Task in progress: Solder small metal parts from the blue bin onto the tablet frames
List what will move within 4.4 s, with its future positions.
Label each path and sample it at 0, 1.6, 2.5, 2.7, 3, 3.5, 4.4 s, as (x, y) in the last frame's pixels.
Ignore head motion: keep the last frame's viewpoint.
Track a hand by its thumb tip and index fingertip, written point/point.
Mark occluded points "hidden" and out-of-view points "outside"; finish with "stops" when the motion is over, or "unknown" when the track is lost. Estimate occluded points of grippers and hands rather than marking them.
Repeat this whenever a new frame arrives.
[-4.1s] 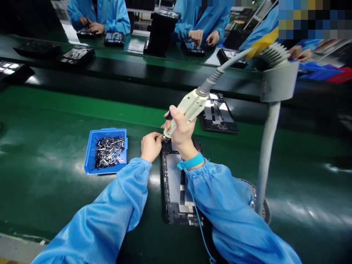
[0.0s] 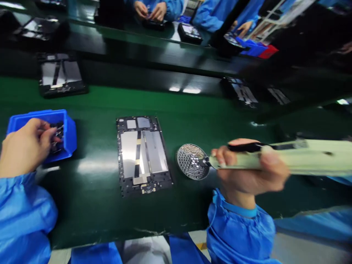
cream electric screwdriver: (286, 159) (243, 197) (261, 145) (262, 145) (258, 142) (242, 141) (230, 158)
small metal part: hidden (148, 151) (134, 141) (134, 142) (133, 140) (128, 137) (119, 121)
left hand: (52, 129)/(44, 131) (149, 155)/(150, 154) (135, 139)/(127, 140) (135, 140)/(126, 138) (134, 136)/(124, 134) (128, 134)/(123, 135) (117, 119)/(117, 122)
right hand: (262, 150)/(230, 145) (231, 199)/(187, 177) (239, 134)/(223, 137) (238, 134)/(222, 136) (239, 133)/(219, 136) (234, 132)/(215, 134) (244, 154)/(212, 145)

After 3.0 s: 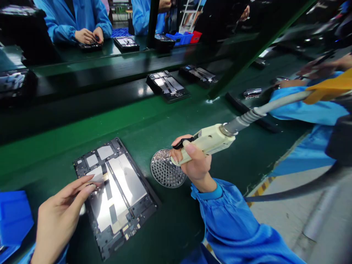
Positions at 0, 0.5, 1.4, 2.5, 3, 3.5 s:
cream electric screwdriver: (205, 142) (194, 144) (180, 182) (49, 141) (50, 139) (72, 165)
small metal part: (99, 184) (93, 183) (82, 164) (90, 158) (90, 157) hidden
left hand: (95, 184)/(90, 180) (87, 185)/(89, 181) (79, 165)/(81, 166) (84, 161)/(90, 159) (84, 162)/(90, 159) (77, 161)/(84, 157)
right hand: (185, 141)/(176, 145) (182, 141)/(173, 142) (187, 177)/(163, 170) (20, 148)/(41, 151) (21, 149)/(46, 152) (4, 189)/(49, 173)

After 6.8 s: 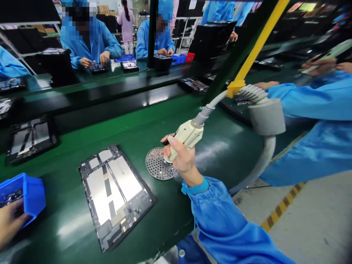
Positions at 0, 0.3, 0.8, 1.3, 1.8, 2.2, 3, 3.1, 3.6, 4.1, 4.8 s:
cream electric screwdriver: (184, 138) (182, 138) (175, 141) (156, 178) (112, 217) (103, 225) (169, 188) (188, 165) (188, 145) (182, 145) (188, 146)
small metal part: hidden hidden hidden hidden (79, 189) (91, 185) (129, 184) (127, 182) (93, 174) (87, 167) (81, 162)
right hand: (167, 137)/(168, 150) (165, 137)/(168, 150) (162, 137)/(162, 146) (138, 185)/(133, 180) (107, 223)/(103, 216) (99, 231)/(99, 226) (157, 202)/(138, 190) (176, 171)/(157, 169) (172, 145)/(166, 149) (165, 147)/(160, 150) (172, 145)/(164, 147)

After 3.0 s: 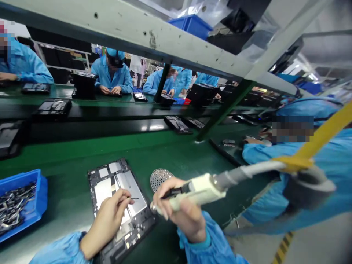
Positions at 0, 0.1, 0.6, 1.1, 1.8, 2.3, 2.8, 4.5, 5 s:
cream electric screwdriver: (191, 194) (206, 177) (198, 167) (192, 167) (198, 168) (166, 166) (128, 153) hidden hidden
black tablet frame: (120, 205) (120, 205) (120, 205) (120, 205) (120, 205) (120, 205) (120, 205) (120, 205) (115, 184)
small metal part: (134, 198) (134, 195) (105, 179) (100, 171) (92, 166) (92, 169) (98, 170) hidden hidden
left hand: (131, 195)/(130, 198) (130, 194)/(129, 195) (108, 176)/(99, 176) (101, 171)/(94, 172) (93, 164)/(87, 168) (89, 168)/(91, 170) (93, 172)/(95, 173) (91, 171)/(88, 167) (125, 213)/(132, 199)
right hand: (184, 201)/(161, 195) (197, 181)/(179, 179) (186, 164)/(177, 168) (179, 165)/(171, 169) (186, 164)/(176, 166) (161, 162)/(151, 165) (115, 154)/(113, 159) unknown

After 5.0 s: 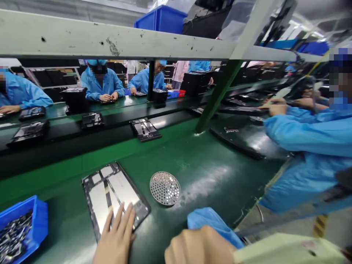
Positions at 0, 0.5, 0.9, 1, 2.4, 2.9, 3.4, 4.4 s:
cream electric screwdriver: hidden hidden hidden (227, 194) (182, 163) (196, 169) (194, 173) (170, 195)
black tablet frame: (114, 199) (84, 150) (25, 171) stops
black tablet frame: (145, 129) (145, 129) (145, 129) (145, 129) (145, 129) (124, 136) (122, 135) (118, 212)
left hand: (129, 228)/(135, 211) (89, 163)/(94, 156) (105, 167)/(106, 164) (115, 169)/(115, 167) (120, 173)/(118, 176) (115, 145)/(110, 149) (111, 136)/(107, 137) (124, 251)/(113, 219)

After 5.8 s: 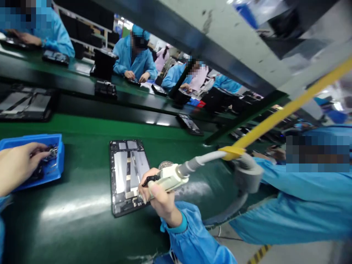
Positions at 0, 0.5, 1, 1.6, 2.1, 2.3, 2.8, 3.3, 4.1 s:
cream electric screwdriver: (165, 182) (163, 183) (204, 177) (213, 163) (210, 163) (207, 162) (211, 165) (177, 134) (120, 117)
small metal part: hidden (118, 166) (144, 174) (126, 152) (121, 149) (117, 144) (114, 139) (114, 143) (115, 142)
right hand: (151, 182)/(145, 183) (149, 185)/(150, 190) (194, 176)/(177, 174) (201, 157)/(192, 159) (198, 157)/(190, 159) (194, 157)/(187, 160) (207, 159)/(194, 158) (165, 129)/(156, 135) (107, 113)/(109, 122)

